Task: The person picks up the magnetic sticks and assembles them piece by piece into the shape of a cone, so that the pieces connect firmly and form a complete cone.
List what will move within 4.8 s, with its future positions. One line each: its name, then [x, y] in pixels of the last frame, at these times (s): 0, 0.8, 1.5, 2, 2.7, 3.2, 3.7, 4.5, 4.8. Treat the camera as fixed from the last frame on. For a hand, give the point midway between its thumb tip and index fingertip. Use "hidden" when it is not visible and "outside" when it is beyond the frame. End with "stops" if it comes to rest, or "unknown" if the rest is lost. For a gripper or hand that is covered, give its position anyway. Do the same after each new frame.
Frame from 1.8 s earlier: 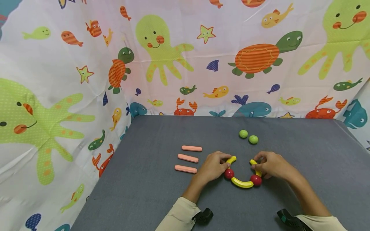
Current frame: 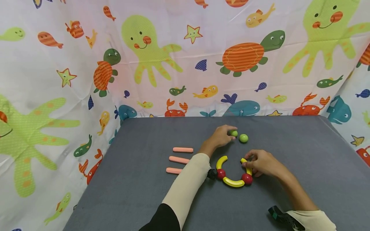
green magnetic ball: [234, 133] [230, 134] [227, 143] [232, 151] [236, 155] stops
left hand: [237, 133] [233, 133] [231, 143] [235, 151] [239, 154] [229, 156] [225, 159] [228, 156] [228, 155]

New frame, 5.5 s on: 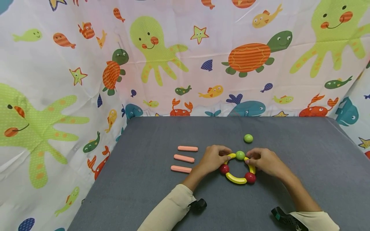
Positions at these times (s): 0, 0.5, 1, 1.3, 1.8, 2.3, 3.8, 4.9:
ring of yellow curved magnetic sticks and red balls: [236, 180] [236, 180] [233, 181] [233, 179] [229, 172] [227, 170] [222, 161] [220, 162]
green magnetic ball: [240, 155] [240, 156] [243, 158] [247, 159] [252, 160] [252, 163] [249, 168] [247, 168]
pink magnetic stick: [182, 169] [182, 169] [182, 169] [182, 169] [183, 171] [184, 169] [220, 142] [232, 143]
left hand: [232, 154] [221, 158] [202, 162] [190, 162] [182, 169] [183, 169] [221, 145] [233, 146]
right hand: [246, 159] [242, 155] [243, 157] [245, 157] [249, 160] [250, 161] [248, 166] [246, 167]

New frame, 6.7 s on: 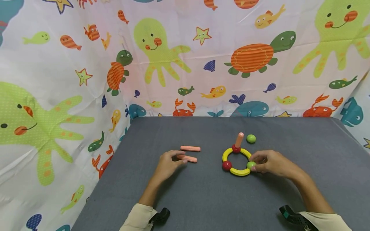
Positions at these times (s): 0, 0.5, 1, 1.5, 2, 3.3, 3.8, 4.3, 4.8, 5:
green magnetic ball: [251, 166] [250, 167] [249, 169] [247, 170] [245, 171] [244, 171] [244, 171] [244, 171] [244, 171] [241, 173]
pink magnetic stick: [188, 158] [189, 161] [191, 155] [198, 149] [210, 146] [223, 151] stops
left hand: [188, 156] [189, 160] [191, 156] [199, 152] [211, 151] [224, 155] [224, 155] stops
right hand: [250, 165] [248, 166] [248, 167] [247, 168] [246, 169] [245, 169] [244, 164] [241, 153] stops

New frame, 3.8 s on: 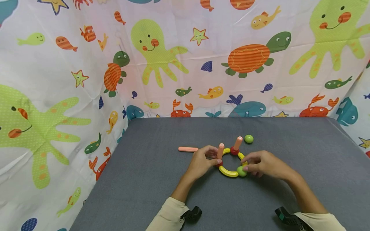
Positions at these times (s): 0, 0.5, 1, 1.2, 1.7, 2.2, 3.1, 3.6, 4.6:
ring of yellow curved magnetic sticks and red balls: [227, 151] [227, 150] [227, 150] [227, 151] [231, 152] [236, 152] stops
green magnetic ball: [242, 171] [242, 171] [242, 171] [239, 174] [232, 175] [223, 170] [219, 163] stops
pink magnetic stick: [238, 144] [237, 143] [238, 144] [239, 145] [244, 150] [246, 154] [243, 154] stops
pink magnetic stick: [220, 151] [220, 152] [220, 151] [220, 150] [223, 146] [225, 141] [229, 137] stops
left hand: [221, 156] [221, 160] [221, 160] [220, 158] [223, 154] [226, 147] [228, 144] [219, 143] [191, 144]
right hand: [242, 165] [238, 153] [234, 150] [236, 152] [242, 157] [244, 161] stops

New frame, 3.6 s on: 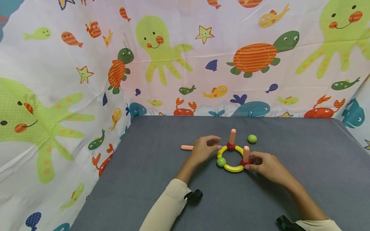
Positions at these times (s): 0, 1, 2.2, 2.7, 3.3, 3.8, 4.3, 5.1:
pink magnetic stick: [187, 148] [187, 148] [194, 147] [202, 143] [222, 146] [225, 150] stops
left hand: [223, 142] [194, 143] [193, 148] [204, 147] [224, 151] [226, 154] stops
right hand: [244, 162] [244, 162] [245, 162] [245, 162] [244, 162] [244, 162] [245, 163] [254, 141]

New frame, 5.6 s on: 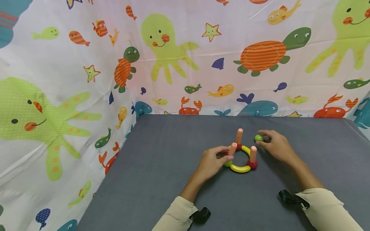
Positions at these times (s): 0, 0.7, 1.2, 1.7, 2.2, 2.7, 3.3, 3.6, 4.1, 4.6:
green magnetic ball: [258, 139] [259, 141] [256, 140] [251, 130] [244, 128] [241, 128] [241, 127] [241, 128] [240, 135] [240, 138]
right hand: [257, 137] [257, 141] [255, 139] [251, 129] [245, 128] [243, 128] [242, 127] [241, 128] [241, 135] [240, 138]

